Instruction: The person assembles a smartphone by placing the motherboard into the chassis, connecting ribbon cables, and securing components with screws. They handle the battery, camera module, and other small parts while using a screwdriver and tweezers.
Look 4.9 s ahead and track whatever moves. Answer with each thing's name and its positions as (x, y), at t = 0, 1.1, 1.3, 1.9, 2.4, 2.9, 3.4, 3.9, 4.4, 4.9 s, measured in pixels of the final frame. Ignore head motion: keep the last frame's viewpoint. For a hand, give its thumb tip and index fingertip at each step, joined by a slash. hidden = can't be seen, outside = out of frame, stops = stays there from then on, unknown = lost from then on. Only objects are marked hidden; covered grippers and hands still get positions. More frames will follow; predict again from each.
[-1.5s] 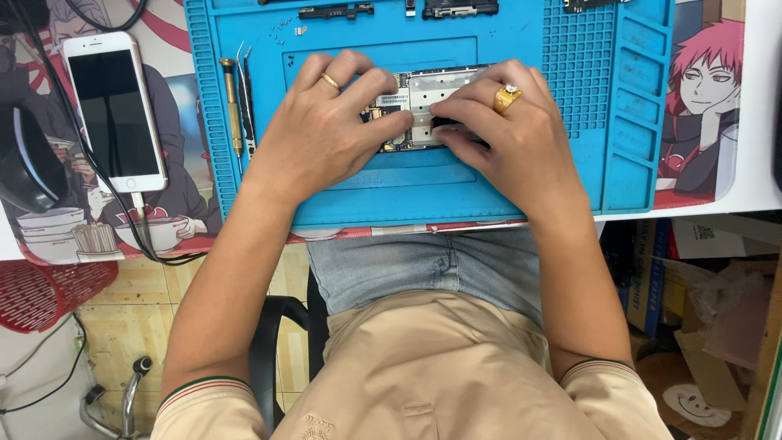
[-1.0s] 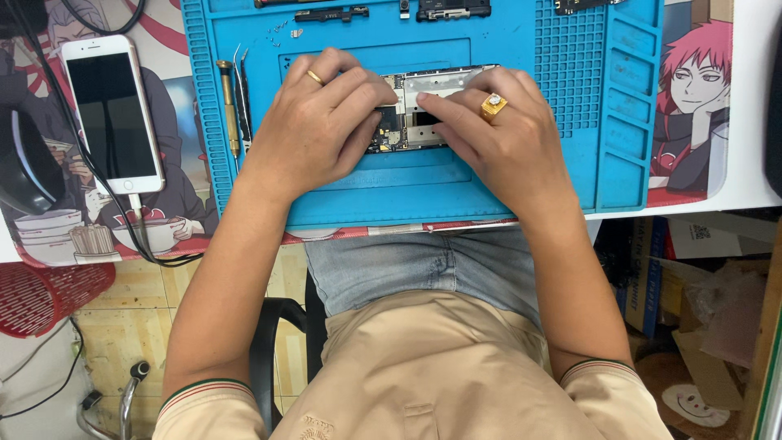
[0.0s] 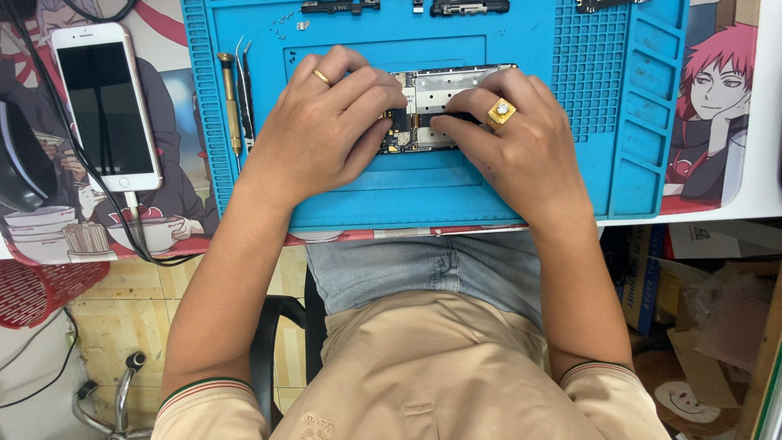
left hand: (385, 113)/(395, 102) (386, 115)/(395, 104) (386, 115)/(395, 104) (392, 111)/(393, 113) (391, 111)/(390, 115) (394, 118)/(401, 121) (394, 120)/(403, 123) (396, 122)/(411, 119) (385, 113)/(395, 104) (401, 159)/(398, 81)
right hand: (443, 113)/(436, 117) (440, 118)/(434, 118) (438, 118)/(432, 116) (432, 120)/(423, 119) (431, 129)/(423, 121) (438, 134)/(430, 147) (444, 134)/(440, 149) (454, 138)/(441, 151) (446, 139)/(436, 149) (496, 122)/(466, 120)

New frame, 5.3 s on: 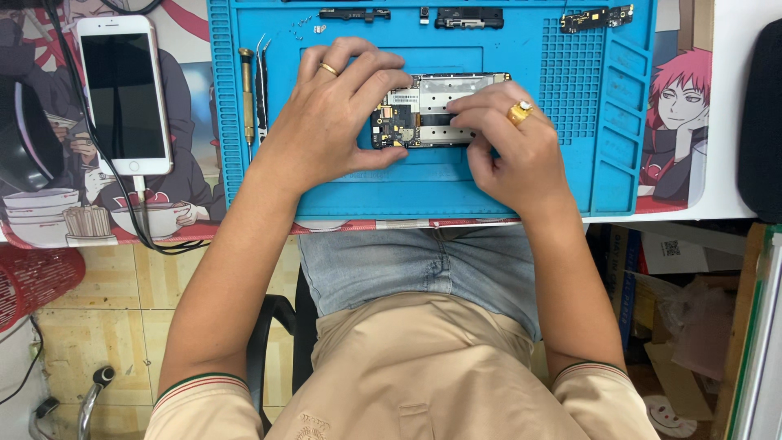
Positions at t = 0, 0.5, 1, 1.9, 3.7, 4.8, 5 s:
narrow black plastic bracket: (354, 15) (354, 15) (354, 15) (354, 15) (379, 16) (433, 38) (426, 54)
left hand: (406, 153)/(407, 79) (404, 148)/(406, 72) (398, 150)/(397, 78) (338, 54)/(343, 60) (368, 12)/(357, 3) (429, 92)/outside (420, 104)/outside
right hand: (485, 124)/(455, 125) (426, 150)/(431, 80) (470, 40)/(473, 7) (448, 58)/(458, 28) (464, 27)/(458, 27) (431, 53)/(437, 70) (427, 61)/(438, 79)

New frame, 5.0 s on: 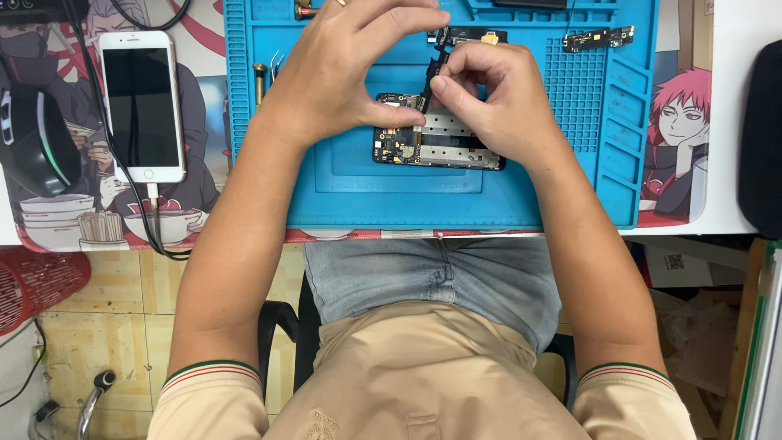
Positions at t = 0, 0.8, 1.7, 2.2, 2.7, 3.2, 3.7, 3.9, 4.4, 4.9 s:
narrow black plastic bracket: (434, 71) (380, 116) (383, 129) stops
left hand: (427, 119)/(442, 19) (380, 155)/(380, 71) (384, 174)/(379, 95) (386, 172)/(378, 100) (383, 175)/(376, 102) (386, 160)/(378, 101) (388, 98)/(370, 98) (385, 95)/(372, 97) (386, 150)/(373, 103) (300, 63)/(304, 49)
right hand: (435, 77)/(445, 95) (412, 181)/(403, 83) (414, 174)/(400, 92) (405, 171)/(386, 116) (402, 168)/(388, 119) (399, 161)/(387, 117) (404, 165)/(392, 122) (403, 164)/(391, 121) (402, 162)/(388, 119) (381, 157)/(390, 122)

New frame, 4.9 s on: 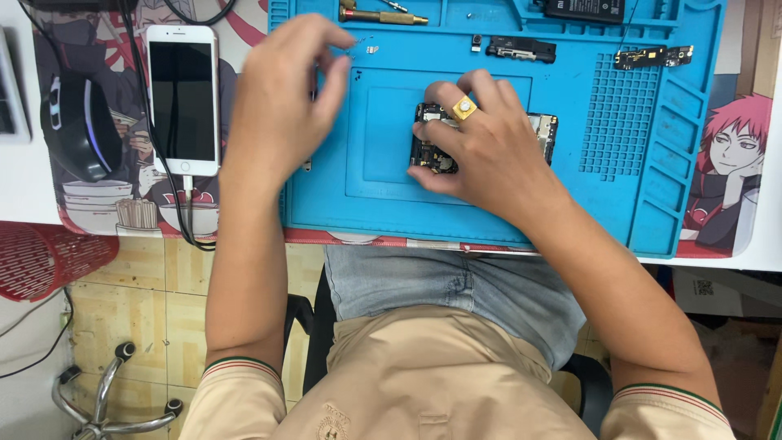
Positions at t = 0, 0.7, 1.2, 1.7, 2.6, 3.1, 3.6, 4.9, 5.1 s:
brass precision screwdriver: (296, 100) (293, 99) (326, 8) (353, 13) (362, 12) (412, 42) (414, 43) (418, 64) (421, 65)
left hand: (342, 67)/(348, 53) (287, 100)/(278, 109) outside outside outside (425, 55)/outside (429, 58)/outside (433, 79)/(433, 26) (434, 82)/(438, 28)
right hand: (413, 164)/(426, 130) (412, 167)/(426, 127) (413, 170)/(424, 127) (413, 167)/(421, 112) (412, 161)/(428, 97) (440, 106)/(453, 92) (448, 99)/(458, 100) (412, 157)/(436, 91) (411, 157)/(434, 101)

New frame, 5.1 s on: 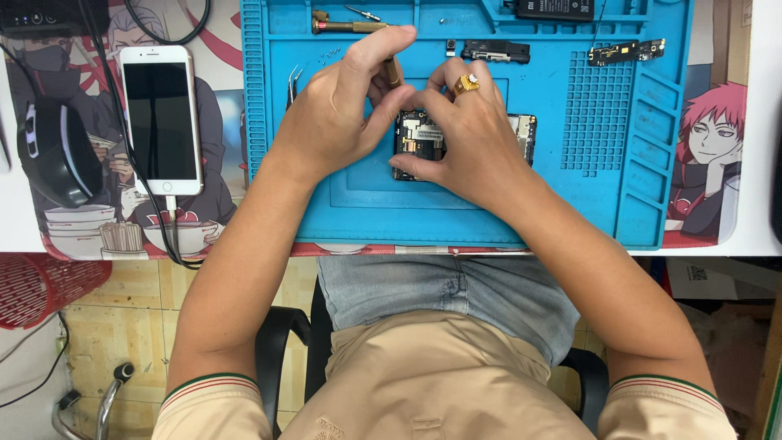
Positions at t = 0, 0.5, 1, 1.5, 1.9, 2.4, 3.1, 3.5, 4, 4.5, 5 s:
brass precision screwdriver: (392, 72) (401, 81) (402, 74) (405, 79) stops
left hand: (408, 88)/(406, 36) (414, 86)/(437, 53) (411, 78)/(430, 53) (413, 79)/(436, 64) (417, 85)/(435, 65) (413, 81)/(432, 63) (413, 81)/(435, 65) (409, 80)/(436, 65) (413, 83)/(440, 56) stops

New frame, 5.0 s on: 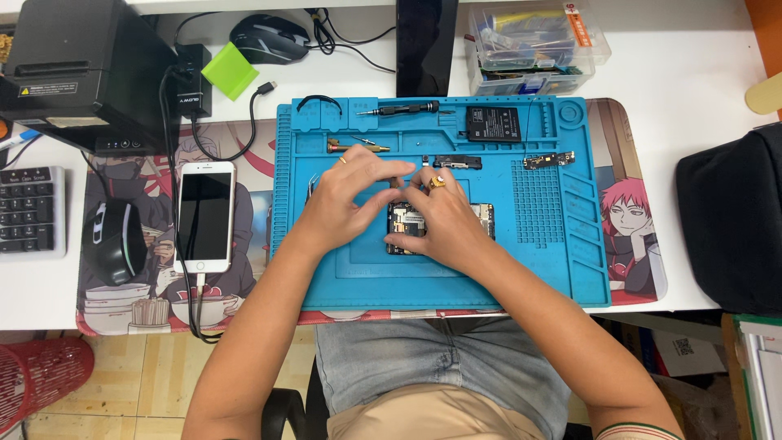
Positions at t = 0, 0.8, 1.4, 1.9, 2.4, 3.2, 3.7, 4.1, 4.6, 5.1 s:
brass precision screwdriver: (396, 183) (304, 128) (314, 133) (312, 135) (315, 136) (369, 165) (375, 174) (380, 185) (385, 193) (395, 202)
left hand: (400, 189)/(416, 165) (312, 137)/(297, 108) (323, 138)/(307, 114) (320, 143)/(308, 114) (326, 141)/(306, 112) (387, 173)/(355, 131) (387, 182)/(370, 148) (388, 192)/(386, 167) (393, 198)/(395, 177) (406, 203)/(406, 194)
right hand: (391, 239)/(402, 204) (388, 242)/(395, 202) (387, 229)/(395, 195) (391, 218)/(398, 195) (399, 208)/(401, 195) (401, 202)/(409, 202) (386, 228)/(399, 196) (382, 252)/(393, 197) stops

